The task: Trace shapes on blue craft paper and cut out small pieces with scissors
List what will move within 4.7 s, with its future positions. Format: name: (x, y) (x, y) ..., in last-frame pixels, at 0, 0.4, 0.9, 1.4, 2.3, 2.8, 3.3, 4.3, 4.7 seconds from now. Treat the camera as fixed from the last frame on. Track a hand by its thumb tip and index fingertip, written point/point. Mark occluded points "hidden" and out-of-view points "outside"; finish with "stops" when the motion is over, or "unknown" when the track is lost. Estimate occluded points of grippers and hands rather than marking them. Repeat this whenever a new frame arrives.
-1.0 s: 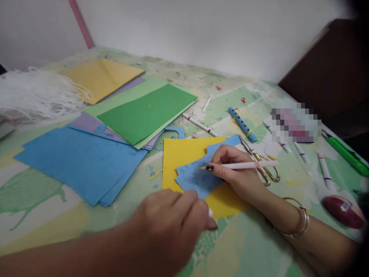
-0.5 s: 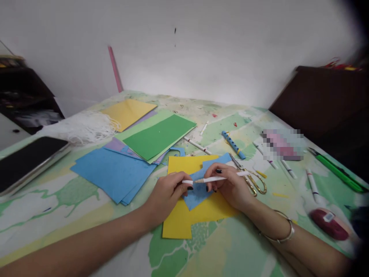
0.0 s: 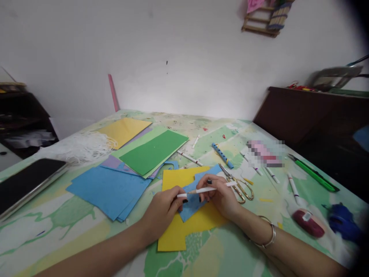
white marker with pink tip: (209, 189) (212, 191) (214, 194) (217, 213) (202, 228) (210, 206) (245, 182) (215, 181) (212, 179)
small white marker cap: (182, 196) (182, 196) (186, 200) (187, 210) (183, 199) (187, 212) (172, 215) hidden hidden
left hand: (185, 195)/(185, 205) (185, 195)/(184, 205) (187, 199)/(187, 211) (180, 209)/(184, 220) (181, 199)/(187, 187) (187, 215)/(185, 224) (186, 212)/(175, 225) (186, 225)/(190, 223) (186, 228)/(183, 232)
right hand: (207, 183)/(200, 191) (206, 185)/(200, 194) (204, 190)/(197, 197) (200, 205)/(199, 221) (186, 230)/(199, 240) (198, 202)/(200, 223) (236, 173)/(236, 192) (197, 183)/(210, 188) (195, 187)/(203, 186)

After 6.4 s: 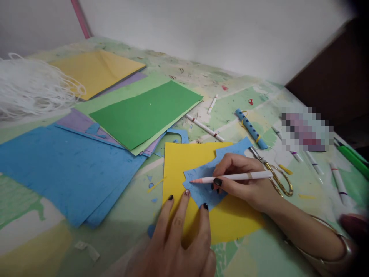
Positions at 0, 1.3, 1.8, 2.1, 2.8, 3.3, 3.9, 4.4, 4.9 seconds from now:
white marker with pink tip: (232, 178) (235, 177) (233, 180) (233, 181) (237, 180) (237, 180) (237, 174) (238, 181) (229, 191)
small white marker cap: hidden hidden hidden hidden hidden hidden hidden (183, 190) (193, 191)
left hand: (200, 252)/(196, 236) (201, 251)/(197, 235) (201, 251)/(200, 229) (202, 251)/(199, 233) (200, 252)/(196, 234) (201, 252)/(199, 231) (203, 244)/(198, 246) (181, 189)/(177, 202) (185, 190)/(184, 198)
right hand: (215, 180)/(219, 181) (217, 180)/(222, 182) (215, 182)/(220, 185) (216, 184)/(220, 186) (219, 184)/(225, 185) (220, 183)/(225, 185) (220, 177)/(226, 177) (231, 188)/(229, 182) (219, 201)/(213, 195)

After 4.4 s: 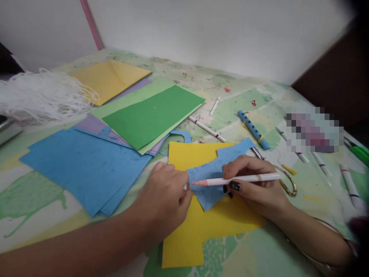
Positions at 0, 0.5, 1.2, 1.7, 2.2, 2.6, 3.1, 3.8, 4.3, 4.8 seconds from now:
white marker with pink tip: (238, 179) (229, 189) (220, 178) (187, 146) (183, 150) (179, 158) stops
white marker with yellow tip and red band: (214, 106) (214, 106) (214, 106) (214, 106) (228, 143) (250, 205) outside (240, 177) stops
small white marker cap: (185, 187) (194, 189) (194, 178) hidden hidden hidden hidden hidden hidden hidden
left hand: (184, 186)/(180, 198) (187, 187)/(186, 195) (189, 179)/(184, 184) (173, 167)/(176, 160) (186, 175)/(184, 170) (212, 233)/(205, 240) (220, 266)/(206, 269) (201, 233)/(202, 218) (200, 235)/(197, 235) (202, 234)/(199, 231)
right hand: (230, 184)/(228, 179) (218, 196)/(212, 191) (215, 191)/(213, 181) (232, 114)/(229, 118) unknown

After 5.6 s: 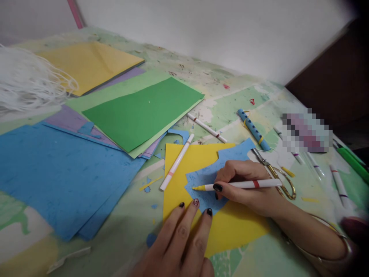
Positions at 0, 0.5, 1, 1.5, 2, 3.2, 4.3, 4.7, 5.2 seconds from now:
white marker with yellow tip and red band: (238, 185) (241, 185) (243, 185) (245, 185) (246, 186) (247, 187) (248, 183) (249, 178) (239, 181)
left hand: (206, 258)/(197, 260) (204, 258)/(196, 259) (201, 257)/(195, 261) (203, 258)/(197, 261) (203, 258)/(198, 258) (202, 260)/(195, 265) (204, 262)/(195, 267) (202, 258)/(196, 262) (203, 261)/(195, 265)
right hand: (216, 186)/(225, 194) (217, 185)/(231, 193) (218, 183)/(233, 191) (219, 184)/(234, 192) (220, 187)/(235, 194) (222, 189)/(237, 196) (221, 183)/(237, 193) (223, 177)/(237, 187) (216, 180)/(224, 188)

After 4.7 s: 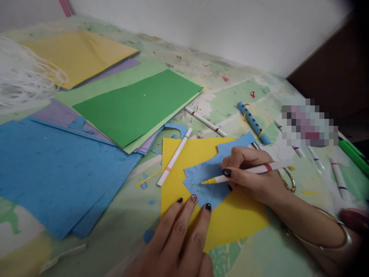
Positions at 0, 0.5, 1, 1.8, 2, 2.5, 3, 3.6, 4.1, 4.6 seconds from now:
white marker with yellow tip and red band: (250, 172) (239, 175) (243, 175) (243, 174) (243, 174) (246, 173) (249, 173) (248, 175) (251, 176) (251, 178)
left hand: (201, 253)/(195, 256) (202, 255)/(194, 259) (200, 256)/(194, 262) (200, 258)/(193, 262) (204, 256)/(195, 261) (201, 257)/(194, 263) (203, 256)/(195, 260) (203, 256)/(195, 261) (201, 258)/(194, 264) (203, 259)/(193, 264)
right hand: (223, 171)/(237, 181) (215, 174)/(224, 182) (218, 175)/(231, 182) (218, 172)/(229, 183) (217, 171)/(229, 181) (219, 169)/(235, 178) (222, 169)/(237, 179) (221, 174)/(236, 184) (225, 174)/(242, 184) (223, 178)/(239, 188)

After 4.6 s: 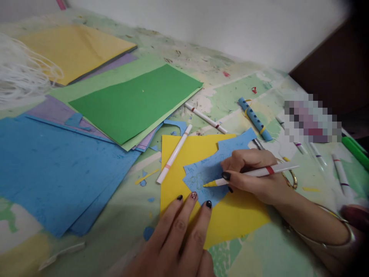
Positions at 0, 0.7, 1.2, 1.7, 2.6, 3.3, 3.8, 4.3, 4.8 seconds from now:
white marker with yellow tip and red band: (253, 175) (255, 162) (260, 157) (259, 186) (239, 173) (255, 156) (239, 147) (239, 151) (237, 151)
blue paper piece with jagged cut edge: (213, 170) (213, 170) (220, 171) (236, 159) (238, 224) (236, 212) stops
right hand: (223, 175)/(241, 185) (235, 152)/(236, 163) (238, 156)/(223, 153) (243, 178)/(226, 169) (228, 184)/(225, 163) (217, 154)/(216, 158) (204, 152)/(227, 156) (204, 153)/(227, 160) (203, 155)/(227, 162)

